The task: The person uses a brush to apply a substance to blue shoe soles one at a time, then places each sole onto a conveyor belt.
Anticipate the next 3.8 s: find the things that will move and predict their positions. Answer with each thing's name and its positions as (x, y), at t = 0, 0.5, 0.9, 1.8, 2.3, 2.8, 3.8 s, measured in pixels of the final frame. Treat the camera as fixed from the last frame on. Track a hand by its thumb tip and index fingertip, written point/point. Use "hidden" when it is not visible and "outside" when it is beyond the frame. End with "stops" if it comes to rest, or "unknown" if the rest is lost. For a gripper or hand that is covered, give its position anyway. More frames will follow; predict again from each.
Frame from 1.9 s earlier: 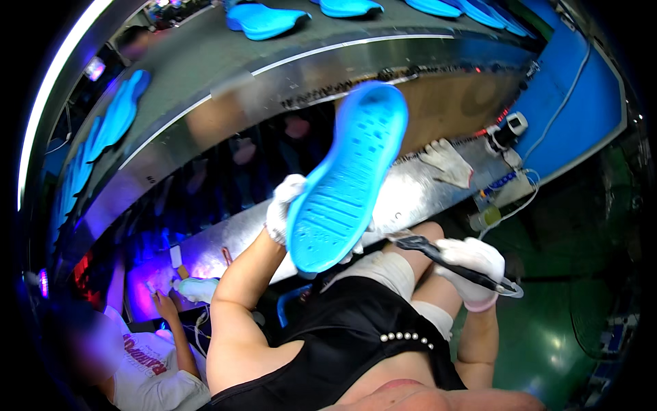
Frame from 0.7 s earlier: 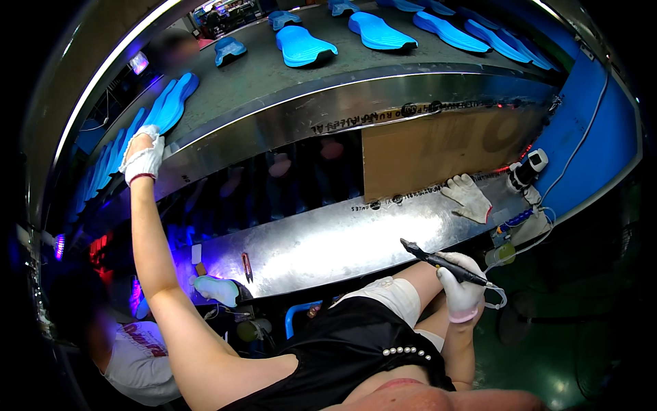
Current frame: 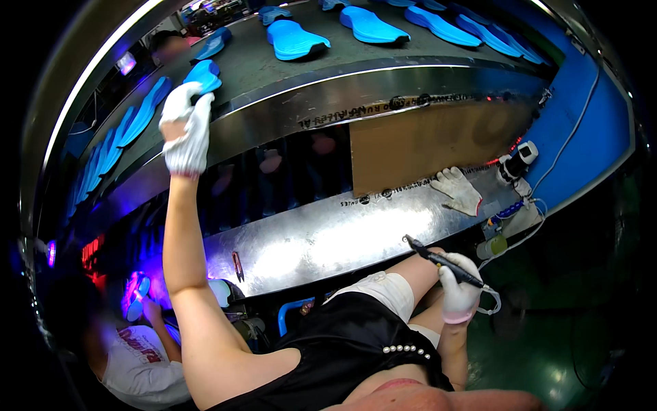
black brush with hose: (447, 263) (469, 247) (456, 250) (435, 246) (389, 279) (397, 276) (387, 276)
blue shoe sole: (201, 80) (379, 217) (386, 218) (410, 218) (405, 207) (420, 228) (419, 237)
left hand: (206, 95)/(198, 90) (367, 266)/(364, 262) (357, 213)/(392, 230) (381, 218)/(413, 219) (362, 201)/(417, 209) (386, 186)/(423, 216) (391, 220)/(410, 207)
right hand: (441, 268)/(447, 255) (473, 247)/(474, 242) (462, 249)/(459, 246) (421, 236)/(429, 224) (389, 270)/(394, 260) (393, 285)/(388, 273) (386, 290)/(382, 277)

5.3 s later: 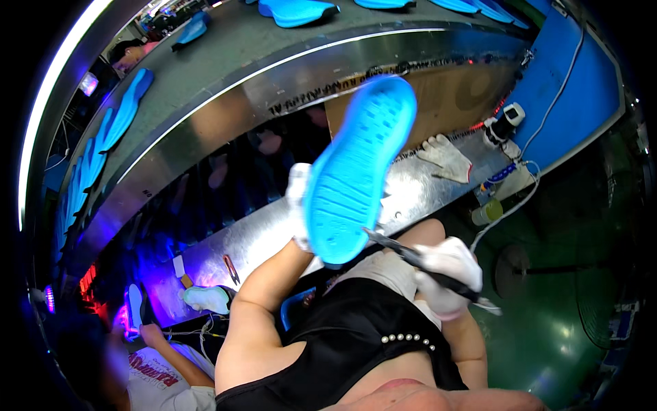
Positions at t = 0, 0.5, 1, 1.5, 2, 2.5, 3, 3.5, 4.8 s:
black brush with hose: (426, 267) (444, 244) (433, 240) (433, 233) (462, 221) (444, 227) (427, 237) (387, 265) (407, 261)
blue shoe sole: (358, 170) (255, 30) stops
blue shoe sole: (127, 108) (127, 108) (127, 108) (135, 101) (364, 205) (378, 202) (389, 189) (394, 184) (413, 216)
left hand: (286, 157)/(376, 158) (371, 70)/(368, 43) (229, 67)/(215, 44) (117, 138)/(114, 135) (362, 258)/(356, 252) (350, 202)/(388, 213) (351, 202)/(398, 203) (366, 199)/(406, 203) (387, 189)/(399, 191)
right hand: (407, 274)/(421, 261) (438, 254)/(449, 237) (424, 248)/(435, 235) (429, 238)/(429, 223) (463, 219)/(463, 215) (446, 226)/(445, 222) (407, 231)/(414, 222) (393, 255)/(392, 247) (413, 268)/(407, 256)

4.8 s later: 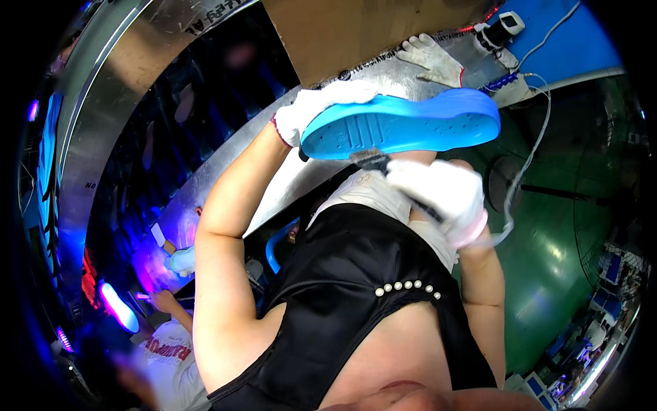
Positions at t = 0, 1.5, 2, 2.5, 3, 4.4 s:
black brush with hose: (402, 185) (456, 179) (440, 156) (445, 134) (464, 131) (427, 157)
blue shoe sole: (400, 125) (316, 88) hidden hidden hidden hidden
blue shoe sole: (50, 139) (50, 139) (50, 139) (59, 114) (351, 134) (374, 104)
left hand: (366, 94)/(381, 96) (234, 115)/(338, 89) unknown
right hand: (410, 194)/(402, 179) (437, 188)/(453, 163) (426, 168)/(438, 149) (444, 139)/(441, 124) (469, 131)/(466, 125) (390, 166)/(393, 153)

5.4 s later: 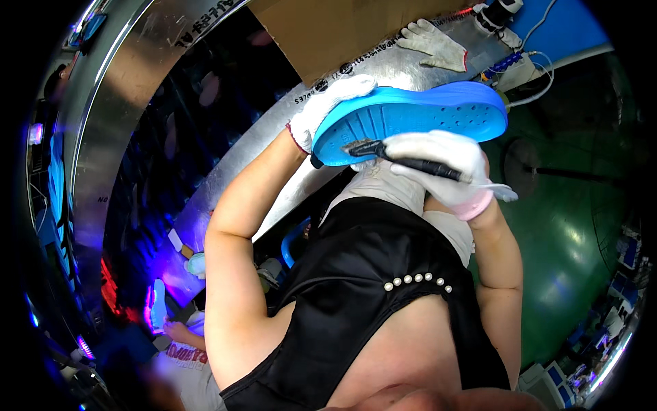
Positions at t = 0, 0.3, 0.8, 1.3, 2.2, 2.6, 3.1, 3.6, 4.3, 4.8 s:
black brush with hose: (409, 160) (402, 176) (397, 169) (433, 164) (422, 191) (440, 152) (446, 136) (464, 122) (443, 128) (419, 143)
blue shoe sole: (409, 121) (399, 120) (399, 110) (380, 109) (355, 77) (119, 4) (119, 4) (119, 4) hidden hidden
blue shoe sole: (56, 170) (56, 170) (56, 170) (56, 170) (56, 170) (56, 170) (62, 152) (123, 119) (345, 117) (356, 106)
left hand: (367, 78)/(402, 97) (358, 97)/(378, 85) (350, 102)/(370, 73) (333, 124)/(352, 80) (297, 30)/(358, 67) (96, 69)/outside (62, 182)/(53, 174) (185, 169)/(173, 154) (317, 117)/(368, 116) (332, 109)/(378, 101)
right hand: (398, 183)/(392, 168) (407, 187)/(395, 171) (404, 189)/(390, 176) (421, 178)/(411, 169) (424, 187)/(411, 172) (431, 161)/(433, 138) (436, 142)/(437, 124) (455, 124)/(459, 112) (450, 124)/(444, 120) (389, 153)/(396, 134)

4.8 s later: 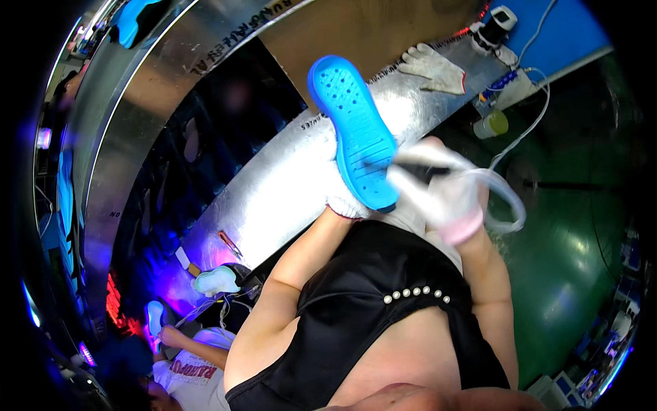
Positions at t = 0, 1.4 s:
black brush with hose: (416, 167) (379, 218)
blue shoe sole: (356, 132) (383, 140)
left hand: (333, 136)/(377, 126) (354, 107)/(388, 125)
right hand: (388, 178)/(394, 160) (379, 225)/(371, 213)

